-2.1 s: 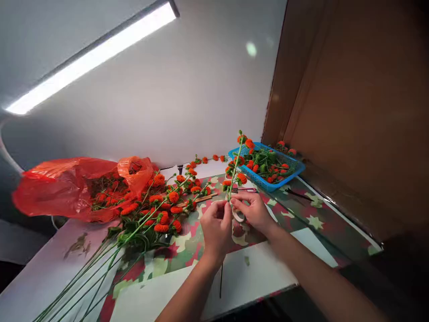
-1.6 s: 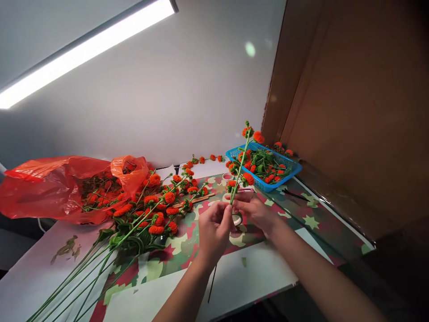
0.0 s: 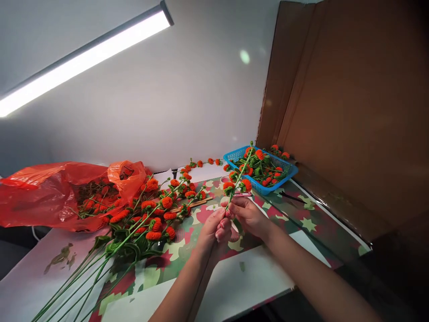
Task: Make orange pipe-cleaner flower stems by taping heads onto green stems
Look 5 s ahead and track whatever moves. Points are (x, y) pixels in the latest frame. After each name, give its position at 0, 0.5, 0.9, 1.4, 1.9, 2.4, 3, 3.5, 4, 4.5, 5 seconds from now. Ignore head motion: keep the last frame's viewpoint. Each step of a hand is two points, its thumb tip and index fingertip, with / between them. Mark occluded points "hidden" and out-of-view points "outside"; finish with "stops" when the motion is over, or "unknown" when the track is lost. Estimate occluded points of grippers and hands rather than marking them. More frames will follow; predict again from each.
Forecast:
green stem with orange pipe-cleaner flowers: (233, 191) (231, 191) (227, 192) (229, 193) (234, 190) (233, 190) (221, 196) (221, 195) (224, 194) (233, 189) (233, 191)
roll of green floral tape: (234, 232) (236, 225) (234, 231) (236, 229) (242, 225) (238, 227) (234, 237) (234, 237) (235, 233) (240, 230) (241, 238)
left hand: (227, 209)/(229, 216) (229, 210)/(229, 220) (223, 205)/(226, 215) (224, 208)/(226, 217) (233, 213)/(232, 218) (232, 211)/(232, 219) (221, 205)/(217, 193) (221, 206)/(219, 197) (224, 207)/(215, 193) (230, 211)/(231, 218) (232, 213)/(234, 225)
right hand: (229, 205)/(228, 214) (228, 204)/(229, 213) (226, 209)/(221, 207) (228, 205)/(223, 207) (232, 201)/(234, 207) (229, 205)/(230, 213) (224, 215)/(226, 225) (223, 216)/(226, 226) (224, 213)/(229, 223) (229, 202)/(222, 209) (230, 209)/(230, 217)

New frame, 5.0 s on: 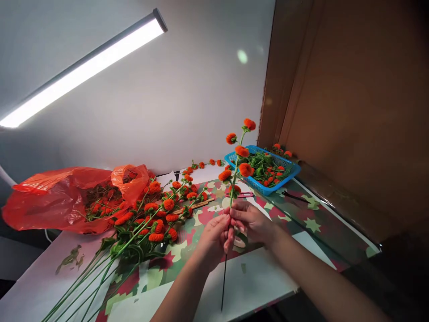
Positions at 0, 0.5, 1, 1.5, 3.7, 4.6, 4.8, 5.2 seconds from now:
green stem with orange pipe-cleaner flowers: (232, 191) (233, 194) (233, 191) (233, 192) (245, 173) (226, 188) stops
roll of green floral tape: (241, 239) (232, 237) (234, 229) (234, 230) (252, 219) (235, 234) stops
green pipe-cleaner leaf: hidden hidden hidden hidden (234, 146) (216, 196) stops
left hand: (231, 214)/(234, 226) (225, 213)/(228, 219) (229, 211)/(230, 217) (227, 215)/(230, 222) (233, 146)/(233, 146) (220, 207)/(220, 206) (222, 208)/(222, 208) (229, 215)/(225, 209)
right hand: (229, 210)/(229, 218) (228, 208)/(225, 215) (224, 208)/(229, 214) (228, 207)/(227, 214) (238, 188)/(235, 197) (221, 204)/(225, 212) (222, 204)/(226, 212) (224, 203)/(227, 212)

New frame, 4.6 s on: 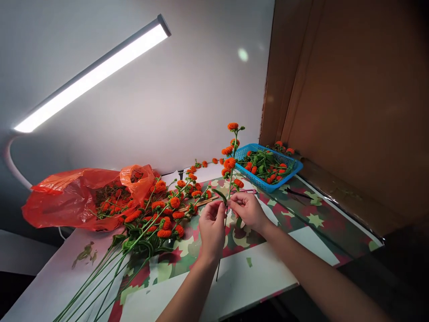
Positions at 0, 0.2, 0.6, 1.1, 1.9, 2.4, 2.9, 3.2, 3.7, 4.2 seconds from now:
green pipe-cleaner leaf: (221, 194) (218, 198) (220, 196) (219, 194) (226, 195) (235, 198) (231, 198) (227, 200) (224, 201) (230, 201)
left hand: (225, 204)/(225, 204) (227, 205)/(226, 206) (233, 211)/(229, 206) (232, 210)/(230, 206) (227, 214)/(223, 209) (229, 214)/(228, 215) (224, 208)/(225, 215) (222, 208)/(221, 217) (226, 207)/(227, 213) (227, 212)/(227, 207)
right hand: (225, 201)/(230, 209) (227, 201)/(231, 209) (229, 200)/(232, 209) (228, 201)/(232, 215) (230, 208)/(230, 215) (228, 212)/(228, 217) (223, 205)/(223, 210) (223, 207)/(220, 211) (224, 207)/(227, 209) (227, 204)/(229, 210)

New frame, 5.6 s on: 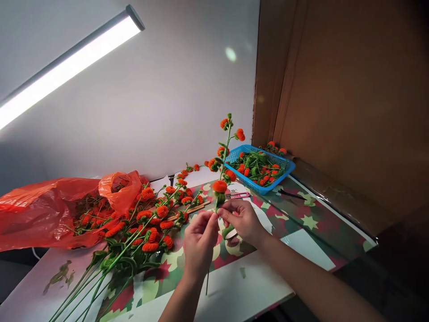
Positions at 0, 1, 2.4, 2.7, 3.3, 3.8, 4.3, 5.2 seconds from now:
green stem with orange pipe-cleaner flowers: (220, 188) (222, 189) (221, 192) (225, 183) (254, 168) (265, 171) (261, 170) (215, 191)
roll of green floral tape: (229, 232) (231, 236) (236, 231) (240, 224) (255, 209) (257, 209) (257, 210) (237, 226)
green pipe-cleaner leaf: (220, 199) (231, 197) (209, 203) (229, 193) (264, 180) (269, 185) (265, 184) (224, 201)
left hand: (218, 215)/(218, 221) (219, 218)/(221, 227) (220, 228)/(223, 238) (234, 213)/(232, 213) (249, 193)/(249, 199) (239, 149)/(236, 148) unknown
right hand: (217, 211)/(219, 217) (218, 210)/(220, 215) (224, 220)/(221, 226) (228, 204)/(233, 208) (250, 186)/(252, 197) (254, 186)/(253, 192) (249, 186)/(249, 190) (212, 214)/(214, 213)

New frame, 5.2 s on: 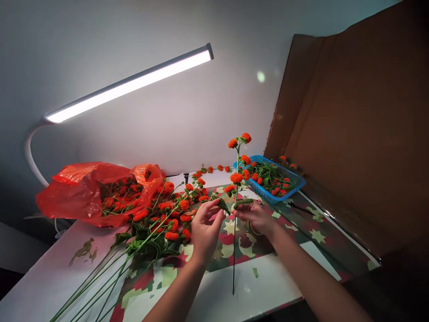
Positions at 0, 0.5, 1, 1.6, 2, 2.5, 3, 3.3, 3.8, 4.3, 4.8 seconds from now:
roll of green floral tape: (255, 227) (249, 230) (245, 237) (245, 241) (245, 241) (246, 239) (244, 239) (245, 240) (244, 243) (245, 240) (247, 239)
left hand: (225, 211)/(220, 202) (227, 211)/(222, 205) (229, 214)/(224, 211) (231, 216)/(225, 214) (229, 215)/(225, 214) (233, 220)/(233, 211) (234, 216)/(226, 208) (234, 215)/(230, 215) (233, 215)/(224, 210) (235, 221)/(226, 218) (233, 216)/(225, 217)

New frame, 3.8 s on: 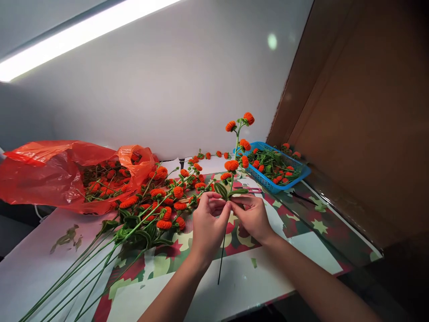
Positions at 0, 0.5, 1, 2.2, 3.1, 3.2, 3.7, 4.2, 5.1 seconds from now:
green stem with orange pipe-cleaner flowers: (232, 183) (233, 182) (237, 182) (236, 182) (233, 177) (229, 176) (231, 177) (231, 178) (241, 175)
roll of green floral tape: (244, 233) (245, 231) (247, 230) (245, 228) (245, 228) (246, 228) (247, 228) (248, 228) (250, 225)
green pipe-cleaner leaf: (221, 190) (222, 191) (221, 191) (227, 188) (226, 187) (230, 186) (236, 186) (234, 193) (227, 183)
left hand: (232, 204)/(223, 199) (234, 210)/(224, 207) (232, 206)/(223, 206) (235, 209)/(230, 203) (229, 204)/(226, 201) (229, 205)/(225, 201) (231, 206)/(226, 203) (230, 211)/(220, 211) (231, 204)/(228, 213)

